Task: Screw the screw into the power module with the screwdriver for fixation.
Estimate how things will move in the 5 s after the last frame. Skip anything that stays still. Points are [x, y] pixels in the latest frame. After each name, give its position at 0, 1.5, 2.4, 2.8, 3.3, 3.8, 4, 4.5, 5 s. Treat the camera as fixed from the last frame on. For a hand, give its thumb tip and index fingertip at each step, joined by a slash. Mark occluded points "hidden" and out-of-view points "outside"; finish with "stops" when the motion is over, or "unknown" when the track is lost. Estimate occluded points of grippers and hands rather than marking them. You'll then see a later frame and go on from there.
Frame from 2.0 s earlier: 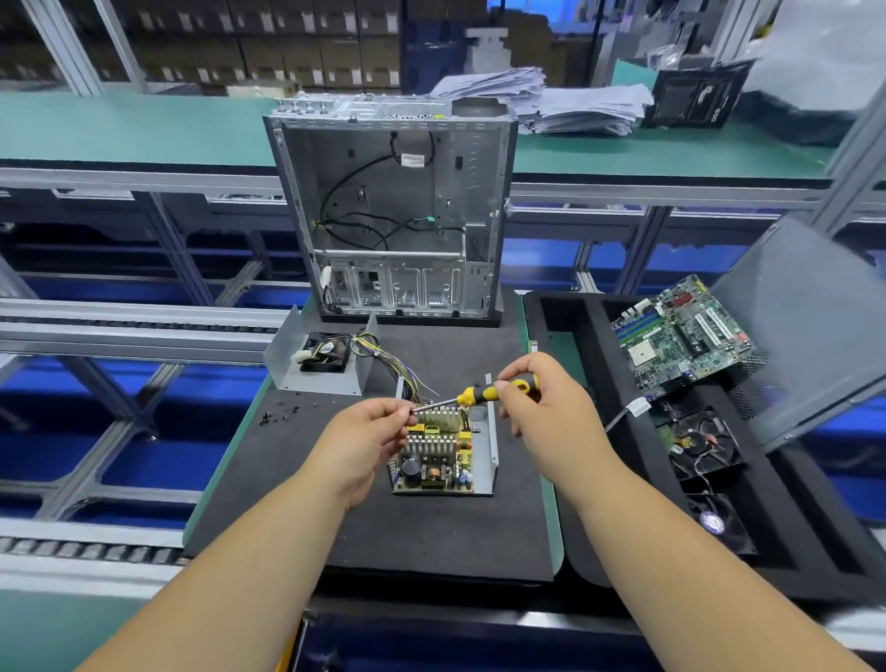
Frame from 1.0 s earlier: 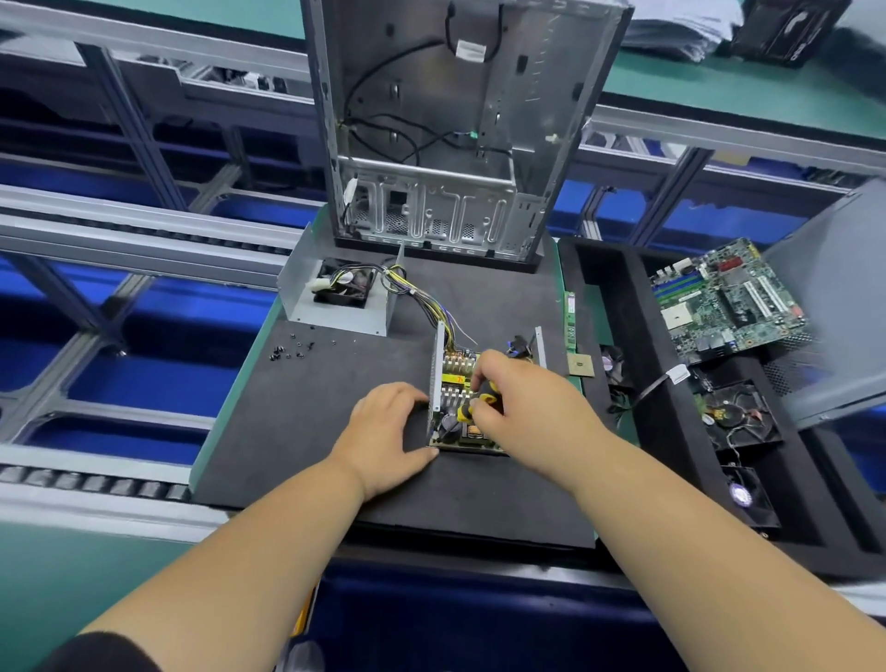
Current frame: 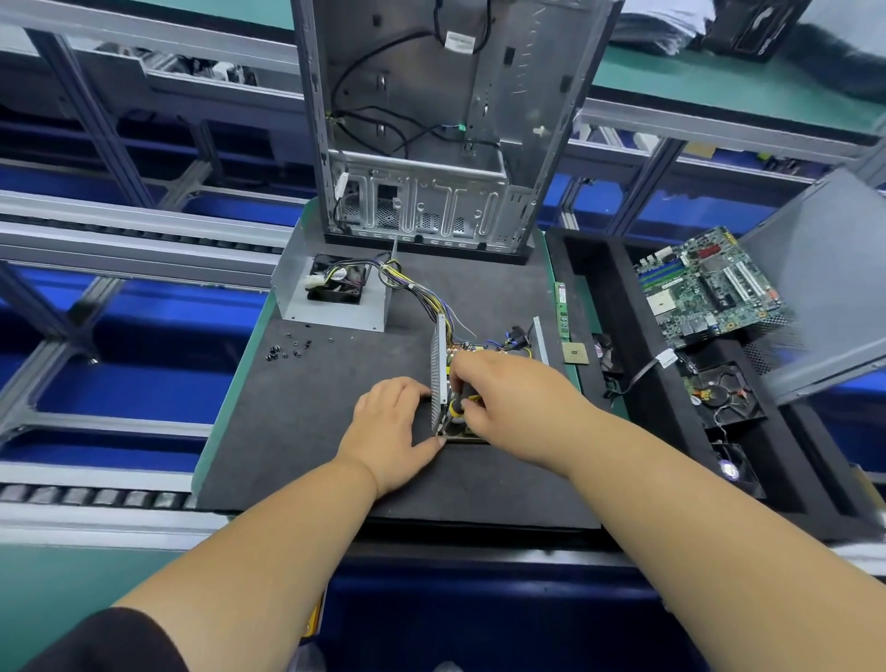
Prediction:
right hand: [466, 395]/[461, 386] [434, 375]/[468, 373] [463, 381]/[470, 371] [450, 368]/[478, 370] [451, 384]/[462, 372] [450, 355]/[497, 383] [466, 385]/[468, 372] [435, 374]/[465, 373] [461, 388]/[468, 379]

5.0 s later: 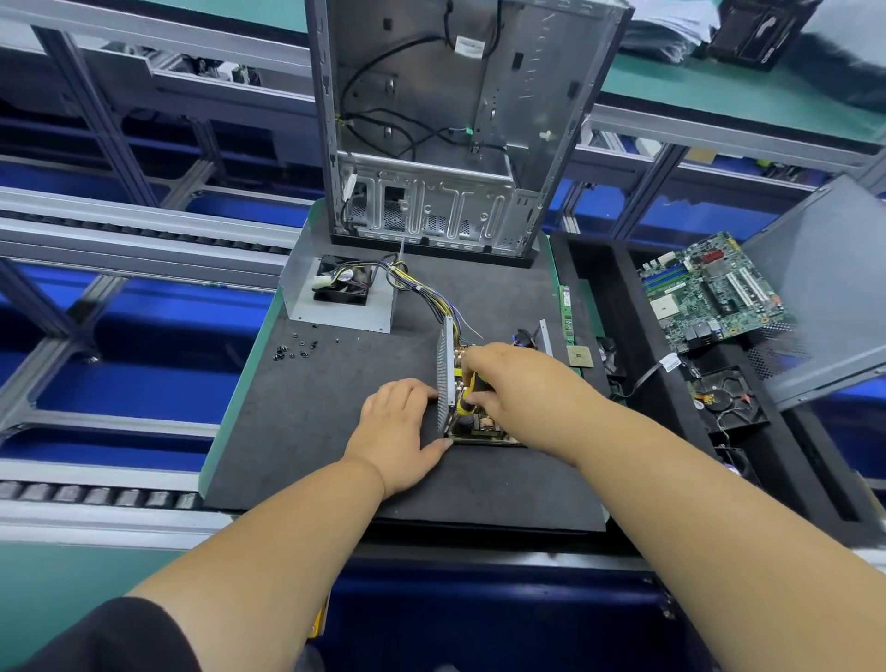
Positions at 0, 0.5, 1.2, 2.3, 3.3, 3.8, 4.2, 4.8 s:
yellow and black screwdriver: [468, 402] [468, 405] [527, 365] [414, 251] [446, 295] [499, 300] [526, 290] [547, 297]
open power module with circuit board and wires: [490, 394] [490, 394] [490, 394] [490, 394] [496, 391] [520, 386] [509, 362] [510, 349]
left hand: [449, 437]/[435, 393] [448, 438]/[435, 393] [422, 414]/[435, 380] [335, 316]/[341, 305] [456, 385]/[450, 356] [473, 337]/[484, 319] [472, 304]/[451, 283] [470, 349]/[436, 326]
right hand: [470, 390]/[477, 381] [468, 389]/[483, 379] [544, 342]/[552, 349] [389, 270]/[415, 266] [440, 311]/[439, 308] [503, 325]/[510, 312] [516, 311]/[539, 302] [550, 318]/[563, 314]

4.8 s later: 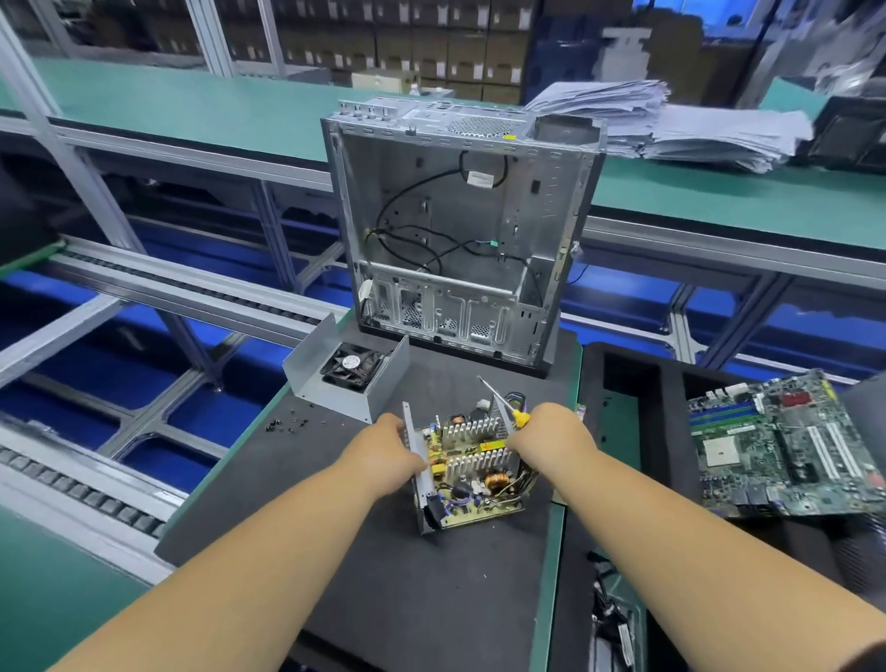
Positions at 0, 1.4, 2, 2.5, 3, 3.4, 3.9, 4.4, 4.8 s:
yellow and black screwdriver: [522, 420] [486, 381] [401, 353] [392, 349] [332, 328] [334, 331] [375, 370] [466, 422] [533, 483]
small screw: hidden hidden hidden hidden [306, 352] [312, 354] [348, 385] [406, 429] [446, 496]
left hand: [422, 461]/[403, 428] [415, 434]/[426, 404] [307, 417]/[310, 409] [322, 409]/[321, 414] [299, 348]/[307, 342] [310, 357]/[315, 353] [345, 389]/[347, 385] [399, 431]/[405, 429] [435, 476]/[444, 431]
right hand: [524, 442]/[533, 443] [487, 398]/[496, 387] [402, 359]/[409, 355] [401, 352]/[405, 349] [346, 315]/[346, 322] [346, 319]/[346, 323] [386, 366]/[388, 362] [480, 418]/[483, 427] [551, 471]/[558, 481]

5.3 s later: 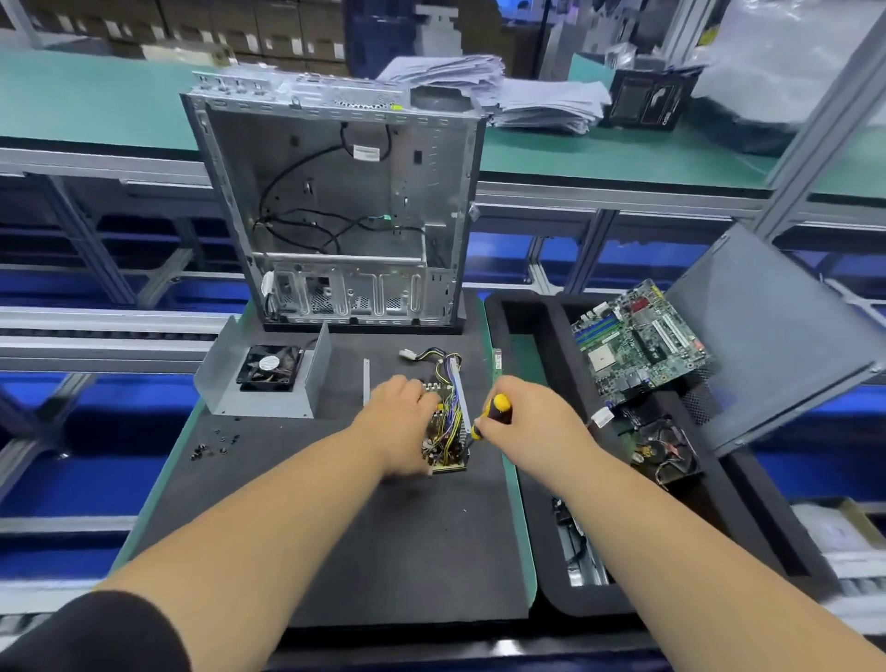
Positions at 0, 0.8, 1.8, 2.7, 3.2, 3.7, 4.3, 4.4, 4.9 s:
yellow and black screwdriver: [489, 418] [472, 423] hidden [458, 430] [458, 431] [460, 433] [463, 428] [464, 427] [462, 435]
left hand: [432, 463]/[432, 400] [448, 464]/[440, 402] [450, 449]/[437, 401] stops
right hand: [482, 417]/[495, 415] [464, 423]/[473, 415] [453, 409]/[459, 395] [454, 403]/[466, 395] [470, 395]/[473, 407] [464, 407]/[469, 403] [459, 411]/[472, 404] [471, 415]/[470, 404] [456, 402]/[479, 412]

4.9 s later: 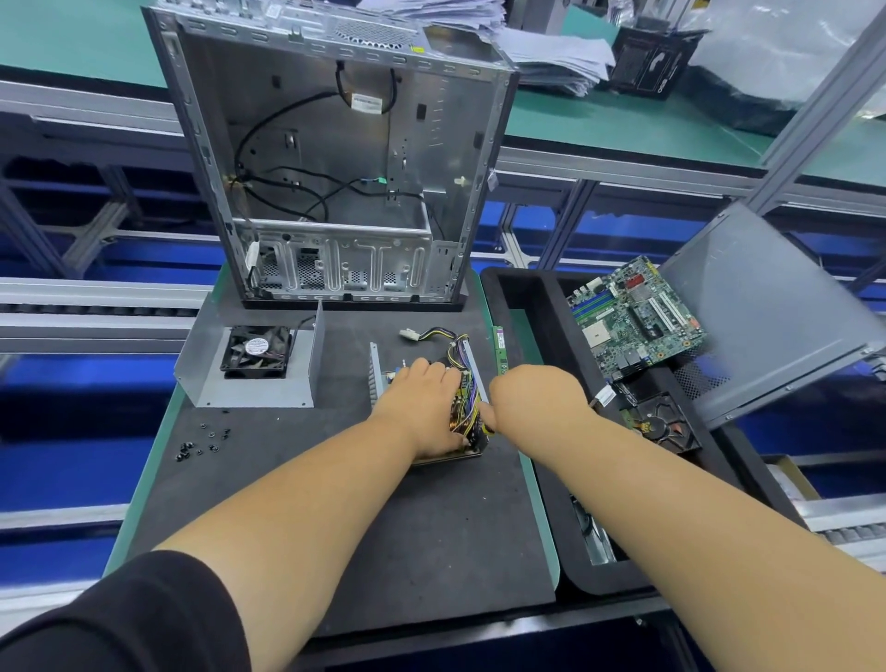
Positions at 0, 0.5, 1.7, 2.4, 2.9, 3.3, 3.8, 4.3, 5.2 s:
right hand: [483, 392]/[506, 402] [498, 405]/[496, 389] [496, 392]/[510, 404] [505, 401]/[497, 392] [489, 383]/[505, 400] [489, 404]/[500, 392] [494, 407]/[494, 385] [499, 393]/[519, 406] [492, 399]/[487, 384]

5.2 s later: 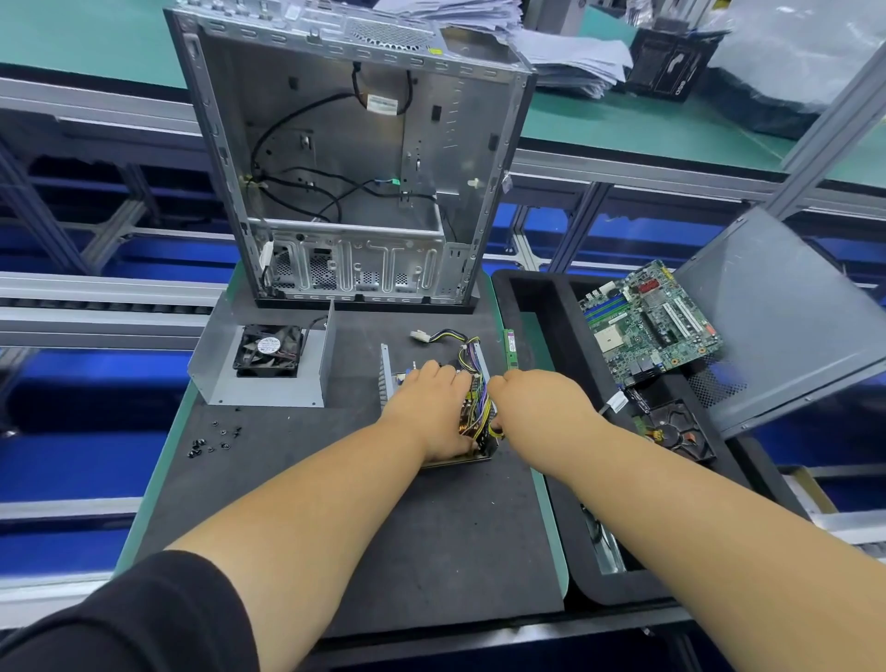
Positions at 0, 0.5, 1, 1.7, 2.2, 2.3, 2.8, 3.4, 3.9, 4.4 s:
yellow and black screwdriver: [496, 427] [497, 428] [503, 345] [337, 324] [331, 328] [332, 331] [360, 326] [414, 329] [451, 345] [482, 388]
small screw: hidden hidden hidden hidden hidden hidden hidden [336, 346] [370, 360] [402, 402]
left hand: [477, 442]/[462, 389] [477, 442]/[463, 389] [404, 372]/[403, 349] [231, 421]/[225, 404] [231, 403]/[236, 403] [234, 403]/[239, 408] [260, 379]/[269, 377] [325, 351]/[333, 341] [359, 364]/[368, 356] [389, 410]/[399, 399]
right hand: [503, 404]/[498, 389] [495, 405]/[501, 392] [495, 316]/[519, 317] [361, 321]/[357, 330] [355, 325]/[352, 331] [357, 326]/[353, 333] [388, 309]/[386, 318] [451, 301]/[441, 321] [487, 320]/[479, 336] [515, 392]/[504, 373]

